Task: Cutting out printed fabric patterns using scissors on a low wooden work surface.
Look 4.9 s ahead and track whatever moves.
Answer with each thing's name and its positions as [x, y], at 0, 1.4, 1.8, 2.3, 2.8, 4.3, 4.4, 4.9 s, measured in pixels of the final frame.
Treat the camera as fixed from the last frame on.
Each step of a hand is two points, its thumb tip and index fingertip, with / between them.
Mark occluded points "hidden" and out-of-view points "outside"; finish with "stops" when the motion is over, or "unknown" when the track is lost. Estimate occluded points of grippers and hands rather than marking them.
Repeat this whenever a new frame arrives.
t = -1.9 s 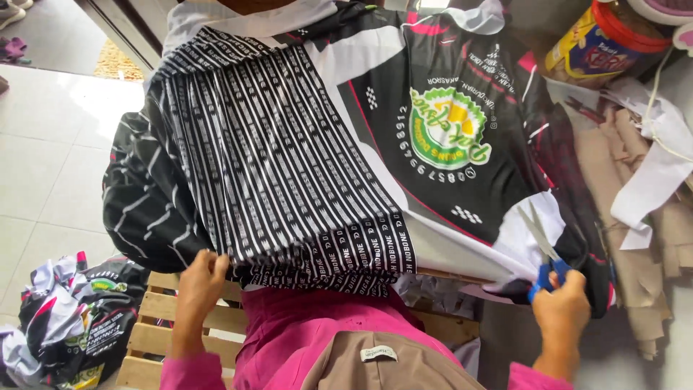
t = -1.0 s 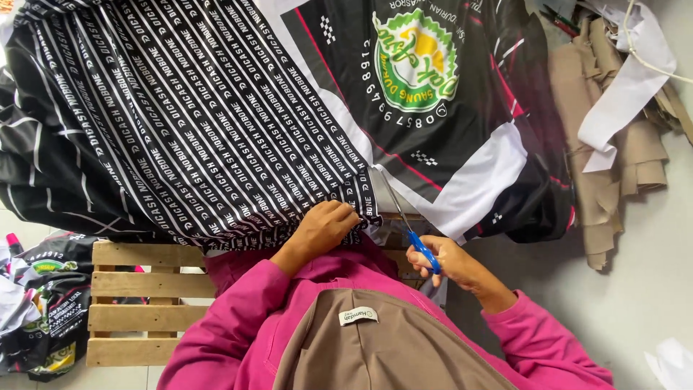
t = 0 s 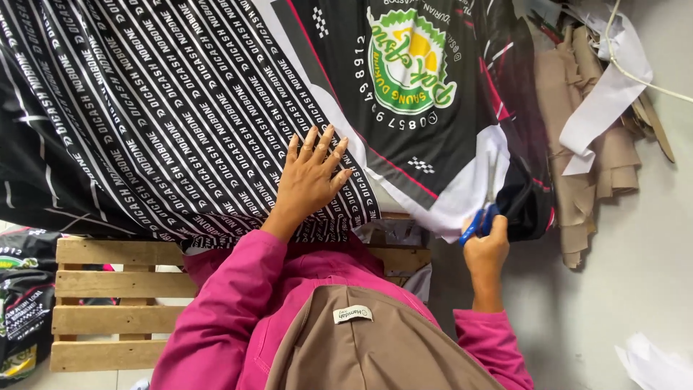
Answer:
blue-handled scissors: [488, 204] [391, 209] [384, 200] [386, 201] [379, 190] [367, 172] [363, 168] [359, 163]
black and white printed fabric sheet: [303, 108] [300, 114] [296, 113] [295, 115] [292, 115] stops
left hand: [351, 171]/[346, 143] [342, 170]/[327, 138] stops
right hand: [464, 223]/[481, 223] [391, 230]/[401, 238] [383, 218]/[392, 227] [383, 219]/[396, 228] [372, 200]/[384, 213] [359, 184]/[372, 195] [359, 180]/[372, 193] [351, 174]/[366, 186]

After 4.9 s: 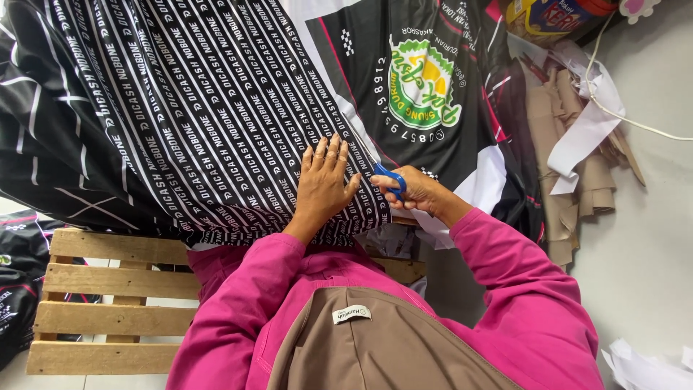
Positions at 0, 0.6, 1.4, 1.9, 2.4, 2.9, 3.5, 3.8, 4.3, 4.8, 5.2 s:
blue-handled scissors: [378, 168] [375, 160] [369, 151] [364, 144] [357, 135] [355, 127] [454, 153] [497, 150] [443, 130] [556, 205] [553, 199]
black and white printed fabric sheet: [316, 119] [316, 119] [312, 116] [312, 116] [312, 116] [311, 116] [303, 107] [314, 104] [321, 104] [332, 109] [340, 112]
left hand: [359, 174]/[346, 142] [339, 118]/[328, 88] [329, 114]/[316, 85] unknown
right hand: [370, 177]/[382, 190] [366, 166]/[376, 183] [361, 160]/[372, 173] [355, 152]/[367, 166] [348, 142]/[360, 157] [347, 133]/[358, 149] [436, 154]/[448, 158] [463, 153]/[471, 162] [446, 145]/[453, 151] [534, 208]/[544, 209] [523, 195]/[528, 191]

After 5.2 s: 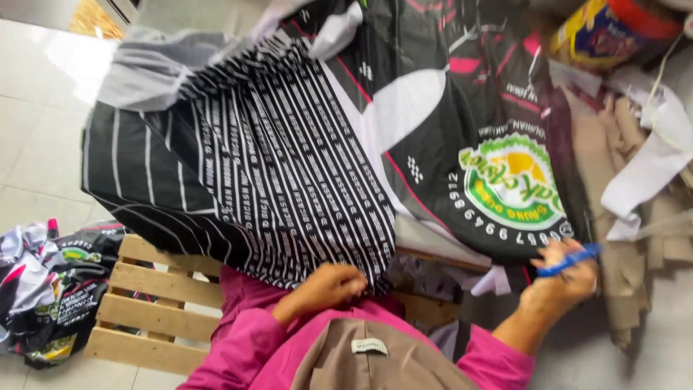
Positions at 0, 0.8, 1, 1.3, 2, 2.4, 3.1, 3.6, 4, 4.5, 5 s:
blue-handled scissors: [590, 251] [411, 280] [408, 275] [417, 261] [411, 267] [399, 255] [392, 241] [393, 240] [395, 242] [392, 238] [384, 229]
black and white printed fabric sheet: [352, 152] [335, 154] [327, 161] [327, 163] [328, 166] [325, 166] [321, 168] stops
left hand: [361, 284]/[361, 287] [181, 151]/[175, 148] [315, 211]/[310, 215] [368, 252]/[372, 252] [326, 192]/[311, 164] [312, 187]/[292, 159] [312, 188]/[292, 159] [311, 189]/[292, 159] [350, 200]/[334, 171] stops
right hand: [552, 243]/[560, 239] [405, 309]/[407, 303] [401, 299]/[403, 298] [405, 281]/[402, 284] [414, 286]/[419, 299] [396, 267]/[405, 280] [389, 252]/[398, 264] [389, 255]/[401, 266] [387, 256]/[401, 267] [387, 251]/[398, 264] [378, 238]/[390, 253]

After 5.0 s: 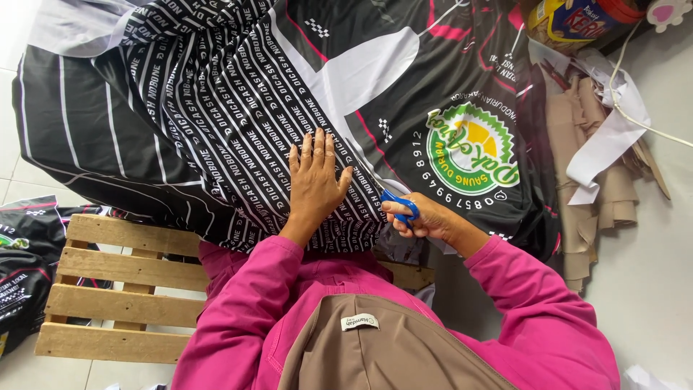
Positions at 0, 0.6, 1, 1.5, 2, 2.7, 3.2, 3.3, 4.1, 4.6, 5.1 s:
blue-handled scissors: [386, 195] [384, 195] [384, 194] [376, 181] [375, 183] [373, 175] [380, 182] [399, 174] [552, 204] [509, 160] [479, 134]
black and white printed fabric sheet: [317, 130] [316, 132] [316, 131] [314, 130] [312, 131] [311, 131] [312, 132] [312, 130] [354, 124] [362, 124] [355, 121]
left hand: [350, 169]/[329, 136] [349, 168]/[328, 135] [350, 168]/[329, 135] [350, 168]/[327, 135] [350, 168]/[328, 135] [346, 166]/[328, 135] [346, 167]/[329, 137] [346, 169]/[330, 139] [407, 253]/[404, 254] [392, 224]/[389, 221] [203, 105]/[197, 105]
right hand: [381, 204]/[390, 219] [377, 206]/[389, 219] [377, 203]/[387, 217] [369, 190]/[379, 205] [369, 195]/[381, 207] [364, 183]/[375, 199] [373, 193]/[383, 203] [391, 188]/[401, 188] [541, 209]/[546, 217] [481, 166]/[498, 164] [461, 151]/[479, 151]

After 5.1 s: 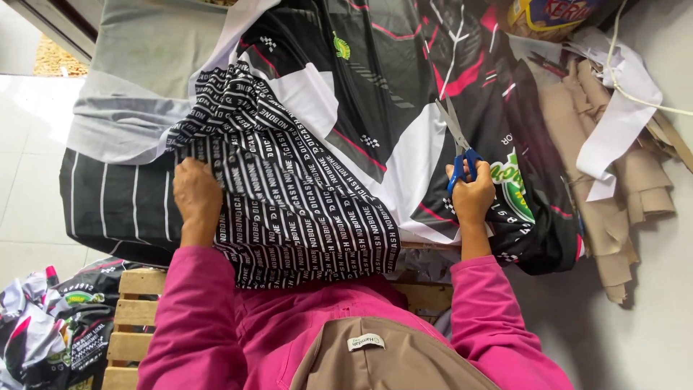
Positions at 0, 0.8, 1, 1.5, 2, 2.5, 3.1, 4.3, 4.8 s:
blue-handled scissors: [462, 146] [524, 156] [522, 156] [512, 153] [508, 147] [512, 148] [518, 148] [515, 145] [508, 147]
black and white printed fabric sheet: [336, 157] [349, 148] [346, 154] [333, 146] [304, 135] [332, 140] [342, 133] [335, 134] [317, 157]
left hand: [204, 168]/[198, 169] [193, 178]/[185, 179] [189, 173]/[183, 173] [134, 116]/[122, 108] outside [156, 93]/[139, 85] [278, 59]/[259, 46] [193, 121]/[170, 116] [132, 210]/[131, 216]
right hand: [448, 166]/[466, 163] [489, 157]/[489, 162] [495, 154]/[489, 162] [483, 157]/[480, 158] [478, 154]/[476, 159] [477, 157]/[479, 159] [480, 152]/[482, 159] [480, 152]/[481, 156] [476, 156]/[478, 159]

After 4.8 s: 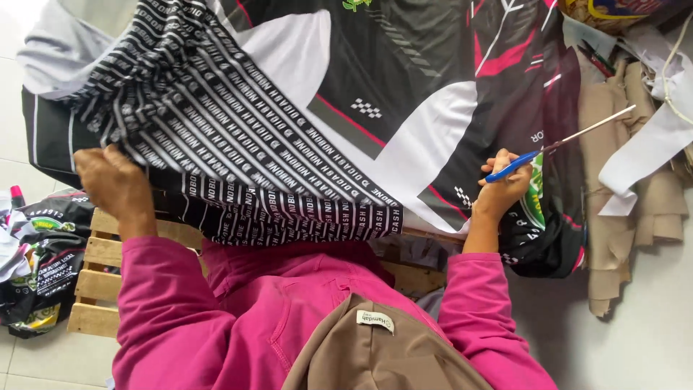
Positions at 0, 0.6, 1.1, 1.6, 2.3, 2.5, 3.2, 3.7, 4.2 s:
blue-handled scissors: [541, 151] [539, 152] [515, 195] [426, 260] [419, 253] [414, 258] [410, 256] [402, 239] [402, 238]
black and white printed fabric sheet: [330, 125] [327, 136] [328, 136] [327, 141] [317, 124] [315, 125] [323, 146] [320, 147] hidden
left hand: [108, 148]/[106, 155] [229, 192]/[233, 204] [191, 239]/[203, 252] [256, 96]/[242, 91] [369, 166]/[366, 146] [348, 152]/[345, 125] [327, 171]/[298, 142] [325, 172]/[297, 143] unknown
right hand: [504, 153]/[504, 156] [503, 153]/[503, 159] [482, 208]/[484, 208] [414, 288]/[416, 281] [405, 281]/[402, 280] [405, 287]/[402, 284] [410, 280]/[414, 289] [402, 260]/[409, 269] [400, 258]/[411, 267]

